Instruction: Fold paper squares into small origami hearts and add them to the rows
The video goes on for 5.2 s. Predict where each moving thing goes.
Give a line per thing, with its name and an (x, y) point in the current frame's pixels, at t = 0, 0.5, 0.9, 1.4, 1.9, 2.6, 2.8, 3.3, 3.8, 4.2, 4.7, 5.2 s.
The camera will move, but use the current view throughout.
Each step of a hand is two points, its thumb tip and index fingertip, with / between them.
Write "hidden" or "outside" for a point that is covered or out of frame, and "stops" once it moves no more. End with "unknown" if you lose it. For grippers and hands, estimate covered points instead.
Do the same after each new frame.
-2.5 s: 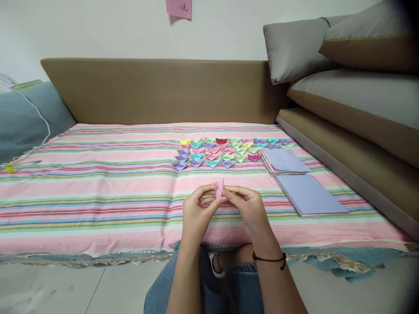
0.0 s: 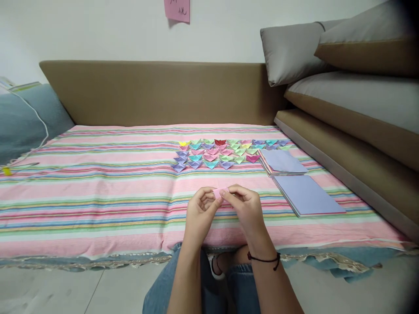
folded pink origami paper: (219, 193) (210, 190) (213, 197) (212, 201) (209, 196) (213, 192) (211, 193) (213, 191) (213, 192) (216, 191) (211, 190) (212, 193)
left hand: (225, 199)/(217, 193) (213, 194)/(209, 199) (212, 193)/(210, 196) (209, 192)/(209, 195) (210, 193)/(201, 188) (211, 192)/(209, 189) (211, 192)/(209, 190) (214, 194)/(213, 191) (213, 193)/(212, 191) (207, 191)/(204, 192) (211, 196)/(212, 194) (201, 195)/(205, 189)
right hand: (221, 192)/(222, 196) (216, 194)/(217, 190) (214, 197)/(214, 197) (209, 202)/(210, 202) (207, 204)/(214, 196) (215, 195)/(211, 189) (217, 193)/(211, 190) (219, 190)/(213, 187) (219, 191)/(214, 189) (226, 186)/(224, 187) (215, 194)/(213, 187) (224, 189)/(220, 181)

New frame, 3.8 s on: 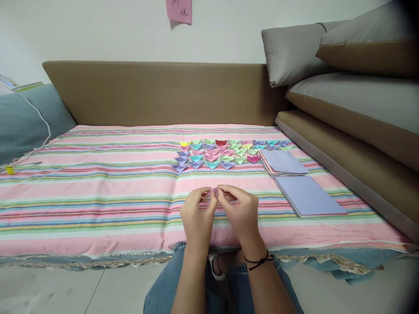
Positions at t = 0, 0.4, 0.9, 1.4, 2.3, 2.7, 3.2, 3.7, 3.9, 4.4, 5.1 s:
left hand: (214, 193)/(213, 191) (208, 191)/(205, 192) (213, 196)/(213, 194) (203, 195)/(207, 189) (212, 199)/(217, 196) (206, 197)/(213, 196) (210, 199)/(216, 196) (206, 198)/(213, 197) (207, 199)/(215, 199) (208, 199)/(216, 197) (208, 200)/(214, 201)
right hand: (220, 191)/(215, 189) (227, 186)/(225, 188) (216, 194)/(214, 187) (226, 189)/(222, 181) (227, 189)/(224, 183) (227, 192)/(219, 189) (218, 198)/(212, 190) (224, 191)/(218, 193) (224, 191)/(216, 192) (218, 196)/(209, 191) (218, 192)/(209, 188)

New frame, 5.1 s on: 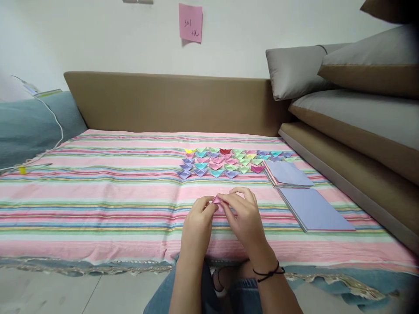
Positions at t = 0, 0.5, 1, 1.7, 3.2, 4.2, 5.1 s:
left hand: (214, 209)/(220, 210) (216, 209)/(222, 210) (224, 206)/(218, 194) (228, 209)/(221, 196) (218, 199)/(216, 197) (217, 202)/(201, 195) (220, 202)/(201, 188)
right hand: (224, 201)/(216, 197) (224, 203)/(218, 208) (229, 201)/(229, 198) (226, 204)/(225, 202) (221, 201)/(232, 186) (222, 204)/(236, 185) (222, 206)/(233, 189)

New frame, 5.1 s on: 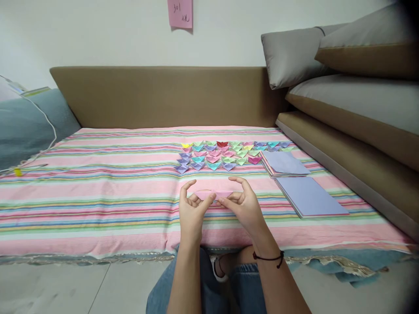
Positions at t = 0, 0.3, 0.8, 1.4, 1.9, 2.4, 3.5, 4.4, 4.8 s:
left hand: (215, 193)/(197, 181) (214, 194)/(196, 185) (211, 190)/(204, 183) (213, 193)/(212, 187) (217, 194)/(219, 187) (214, 191)/(218, 185) (207, 186)/(218, 184) (201, 186)/(211, 179) (210, 189)/(214, 181)
right hand: (218, 197)/(229, 180) (216, 200)/(227, 181) (222, 193)/(227, 184) (223, 192)/(221, 190) (224, 193)/(219, 193) (223, 193)/(216, 195) (220, 196)/(217, 188) (226, 192)/(223, 184) (226, 192)/(220, 187)

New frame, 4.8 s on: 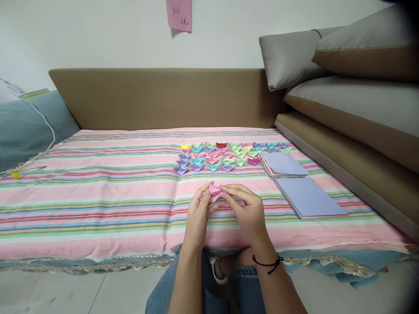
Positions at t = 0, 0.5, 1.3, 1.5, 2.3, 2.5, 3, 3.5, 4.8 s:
folded pink origami paper: (215, 193) (210, 194) (216, 196) (219, 199) (222, 208) (222, 210) (218, 200) (221, 195) (220, 195)
left hand: (209, 190)/(213, 183) (205, 189)/(210, 186) (207, 188)/(216, 190) (215, 191)/(220, 194) (217, 210)/(219, 198) (215, 212)/(219, 203) (212, 209)/(211, 190) (221, 202)/(216, 186) (216, 198)/(210, 186)
right hand: (225, 194)/(219, 189) (222, 197)/(222, 185) (230, 191)/(225, 190) (226, 193)/(221, 190) (222, 204)/(221, 203) (220, 208)/(219, 207) (224, 200)/(228, 197) (225, 195)/(226, 193) (225, 193)/(225, 194)

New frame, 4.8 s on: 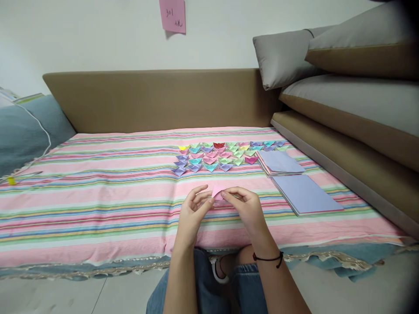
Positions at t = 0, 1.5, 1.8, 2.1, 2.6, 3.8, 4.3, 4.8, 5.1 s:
folded pink origami paper: (217, 195) (217, 197) (216, 197) (216, 199) (216, 198) (217, 197) (216, 196) (203, 189) (205, 190)
left hand: (213, 198)/(208, 187) (212, 198)/(205, 188) (209, 197)/(203, 189) (209, 198)/(201, 189) (207, 195)/(204, 188) (214, 200)/(206, 189) (213, 200)/(205, 189) (199, 192)/(193, 190) (205, 193)/(198, 192)

